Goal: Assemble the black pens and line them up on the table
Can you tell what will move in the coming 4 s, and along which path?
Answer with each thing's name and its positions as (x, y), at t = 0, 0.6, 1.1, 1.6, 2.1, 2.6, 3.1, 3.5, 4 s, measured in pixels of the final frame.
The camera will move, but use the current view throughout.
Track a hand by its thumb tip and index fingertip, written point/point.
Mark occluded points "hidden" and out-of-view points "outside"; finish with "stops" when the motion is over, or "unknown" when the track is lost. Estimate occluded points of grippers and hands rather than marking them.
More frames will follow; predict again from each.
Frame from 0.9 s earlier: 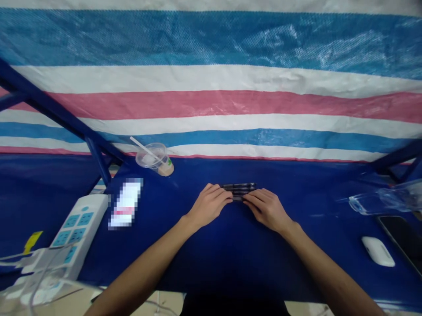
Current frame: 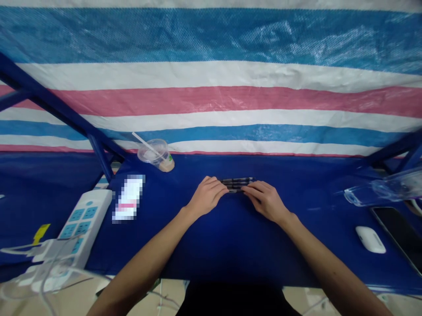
left hand: (228, 190)/(227, 192) (226, 187)/(226, 186) (233, 197)/(231, 196) (231, 194)/(231, 189) (230, 193)/(228, 194) (229, 191)/(228, 194) (232, 196)/(229, 193) stops
right hand: (247, 194)/(240, 190) (254, 188)/(246, 184) (243, 197)/(239, 195) stops

